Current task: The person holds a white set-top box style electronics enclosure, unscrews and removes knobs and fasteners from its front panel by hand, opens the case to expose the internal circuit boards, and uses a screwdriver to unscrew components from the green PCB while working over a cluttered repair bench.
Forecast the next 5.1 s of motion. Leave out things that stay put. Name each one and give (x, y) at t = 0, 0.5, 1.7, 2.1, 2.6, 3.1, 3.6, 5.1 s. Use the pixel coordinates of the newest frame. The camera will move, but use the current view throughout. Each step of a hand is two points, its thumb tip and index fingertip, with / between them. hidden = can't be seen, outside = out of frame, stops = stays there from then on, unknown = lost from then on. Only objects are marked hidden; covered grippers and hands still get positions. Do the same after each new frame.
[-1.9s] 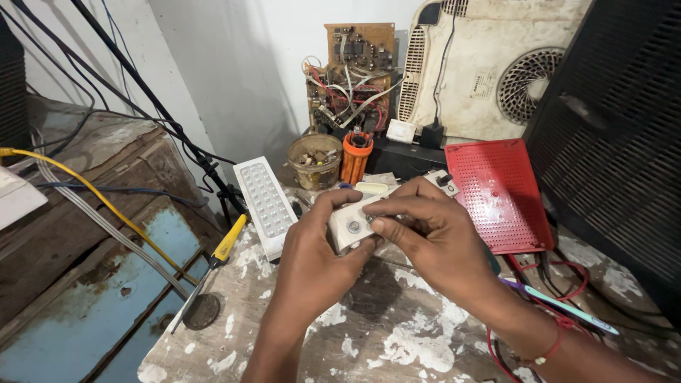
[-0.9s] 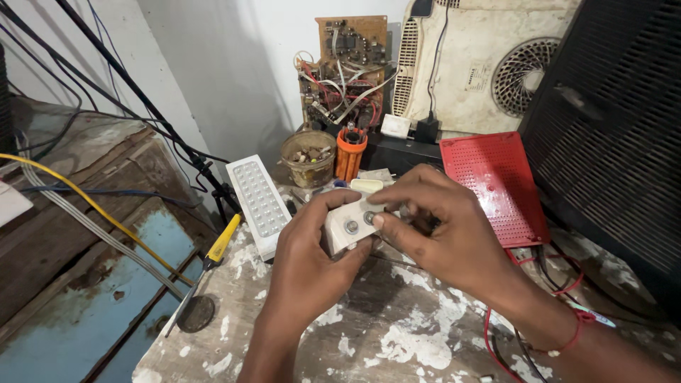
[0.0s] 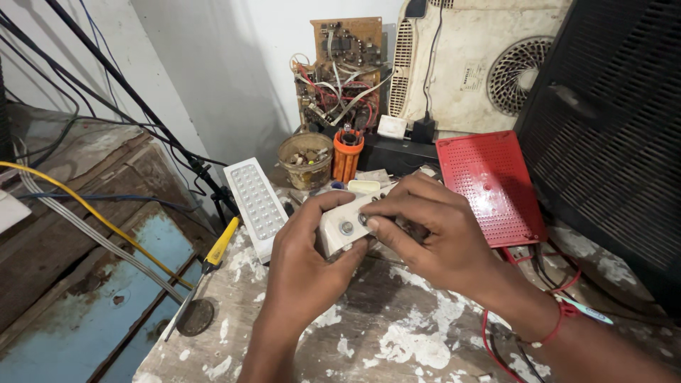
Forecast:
left hand: (365, 241)/(348, 198) (367, 248)/(352, 200) (367, 243)/(351, 199) (364, 247)/(351, 201) (365, 248)/(352, 200) (368, 249)/(353, 201) (375, 252)/(360, 206) (371, 251)/(359, 202)
right hand: (374, 226)/(368, 209) (375, 229)/(373, 209) (381, 223)/(378, 208) (375, 229)/(375, 215) (373, 230)/(376, 214) (371, 229)/(381, 216) stops

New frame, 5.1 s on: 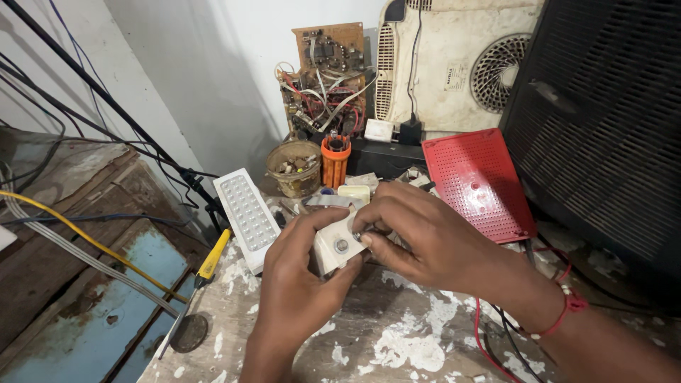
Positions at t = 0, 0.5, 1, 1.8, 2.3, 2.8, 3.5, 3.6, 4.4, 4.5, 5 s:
white set-top box enclosure with circuit boards: (345, 233) (347, 232) (349, 235) (365, 220) (354, 191) (363, 197) (373, 217) (384, 213) (432, 204) (413, 218) (347, 311)
left hand: (357, 260)/(342, 211) (360, 257)/(343, 211) (359, 261)/(346, 213) (370, 253)/(348, 210) (355, 228)/(313, 197) (370, 242)/(361, 212) (424, 280)/(378, 214) (355, 232)/(306, 195) (275, 220)/(257, 203) (234, 218)/(206, 206) (146, 249)/(181, 231)
right hand: (365, 242)/(366, 224) (359, 241)/(373, 222) (368, 242)/(372, 224) (383, 206)/(395, 196) (364, 219)/(365, 163) (389, 185)/(383, 193) (408, 184)/(399, 200) (425, 171)/(410, 188) (479, 147)/(456, 154) (452, 165)/(437, 173) (368, 254)/(348, 260)

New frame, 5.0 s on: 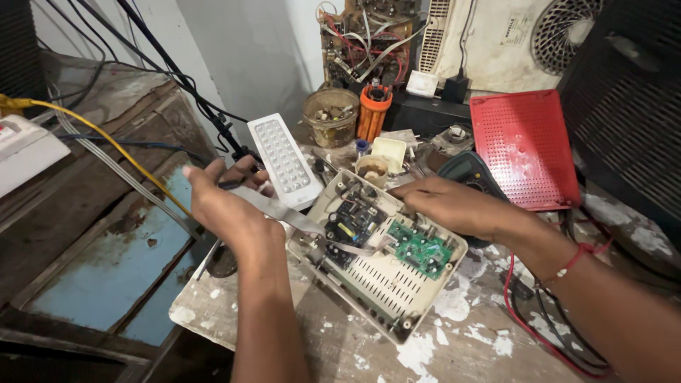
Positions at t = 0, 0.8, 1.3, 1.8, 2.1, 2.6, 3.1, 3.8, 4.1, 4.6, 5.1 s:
white set-top box enclosure with circuit boards: (378, 253) (380, 247) (378, 245) (380, 241) (379, 239) (368, 232) (365, 233) (364, 234) (365, 229) (359, 230) (358, 231)
left hand: (192, 172)/(224, 160) (297, 149)/(269, 138) (379, 190)/(333, 163) (387, 216)/(336, 135) (385, 207)/(366, 163) (379, 198)/(352, 169) (381, 197)/(347, 169) (375, 199)/(348, 168) (353, 191)/(339, 164) (343, 181)/(329, 168) (343, 184)/(328, 171)
right hand: (405, 201)/(381, 207) (411, 191)/(399, 188) (412, 206)/(399, 188) (416, 199)/(403, 184) (403, 211)/(395, 185) (398, 203)/(400, 179) (409, 235)/(427, 181) (400, 237)/(409, 168) (405, 232)/(406, 209) (401, 235)/(405, 226) (391, 233)/(403, 227)

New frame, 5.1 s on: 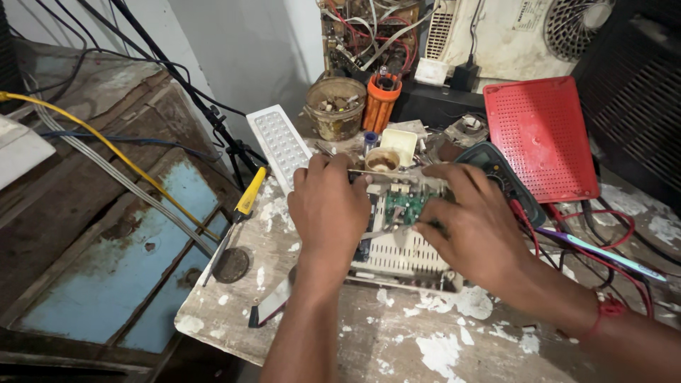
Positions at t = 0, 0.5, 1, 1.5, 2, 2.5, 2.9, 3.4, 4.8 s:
white set-top box enclosure with circuit boards: (383, 230) (394, 221) (401, 223) (402, 225) (405, 225) (405, 223) (405, 222) (406, 223) (493, 288)
left hand: (365, 180)/(347, 166) (374, 186)/(353, 169) (396, 213)/(390, 157) (390, 217)/(383, 168) (390, 215)/(381, 168) (392, 217)/(380, 165) (392, 220)/(381, 165) (393, 218)/(382, 162) (351, 226)/(340, 187)
right hand: (419, 231)/(432, 224) (437, 209)/(438, 200) (439, 210)/(438, 203) (445, 205)/(436, 192) (473, 192)/(468, 176) (468, 197)/(462, 186) (469, 198)/(462, 187) (466, 191)/(460, 175) (546, 235)/(556, 218)

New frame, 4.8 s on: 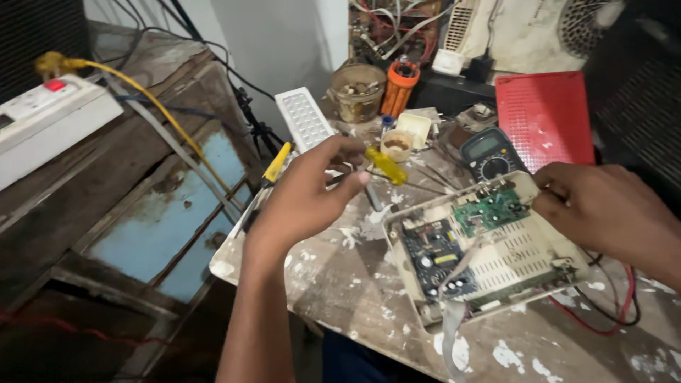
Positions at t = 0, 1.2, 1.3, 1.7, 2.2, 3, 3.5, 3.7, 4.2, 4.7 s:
white set-top box enclosure with circuit boards: (484, 250) (409, 261) (409, 261) (409, 261) (409, 261) (409, 261) (409, 261) (409, 261) (409, 261) (413, 254)
small metal screw: hidden (374, 136) (386, 137) (412, 133) (483, 129) (516, 131) (528, 132) (524, 135) (477, 141) (449, 175)
left hand: (366, 179)/(359, 149) (368, 139)/(368, 138) (382, 139)/(381, 139) (404, 139)/(408, 141) (402, 146)/(398, 131) (414, 153)/(407, 137) (404, 156)/(397, 137) (407, 157)/(396, 136) (412, 173)/(396, 153) (400, 195)/(388, 178)
right hand: (532, 203)/(542, 191) (388, 151)/(381, 138) (397, 141)/(391, 132) (424, 141)/(423, 125) (505, 148)/(502, 116) (529, 146)/(523, 128) (543, 144)/(543, 122) (537, 147)/(538, 126) (485, 150)/(481, 137) (454, 180)/(448, 172)

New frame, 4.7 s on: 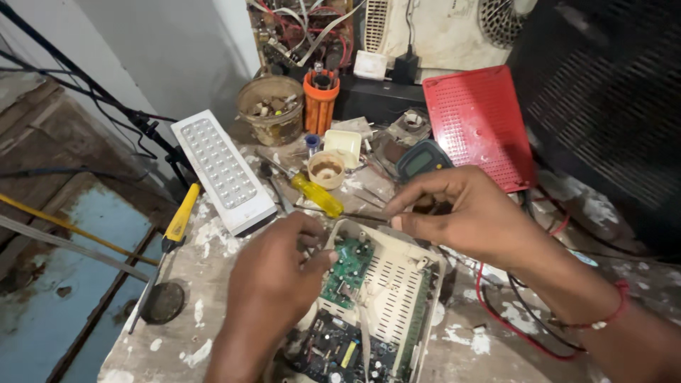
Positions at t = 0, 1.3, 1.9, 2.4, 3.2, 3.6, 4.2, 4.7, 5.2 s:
left hand: (334, 254)/(317, 230) (347, 259)/(320, 224) stops
right hand: (395, 227)/(388, 217) (384, 250)/(373, 237) (376, 256)/(366, 243) (372, 255)/(365, 244) (374, 257)/(365, 245) (366, 255)/(365, 243) (371, 254)/(365, 244) (374, 258)/(366, 248) (376, 260)/(367, 252)

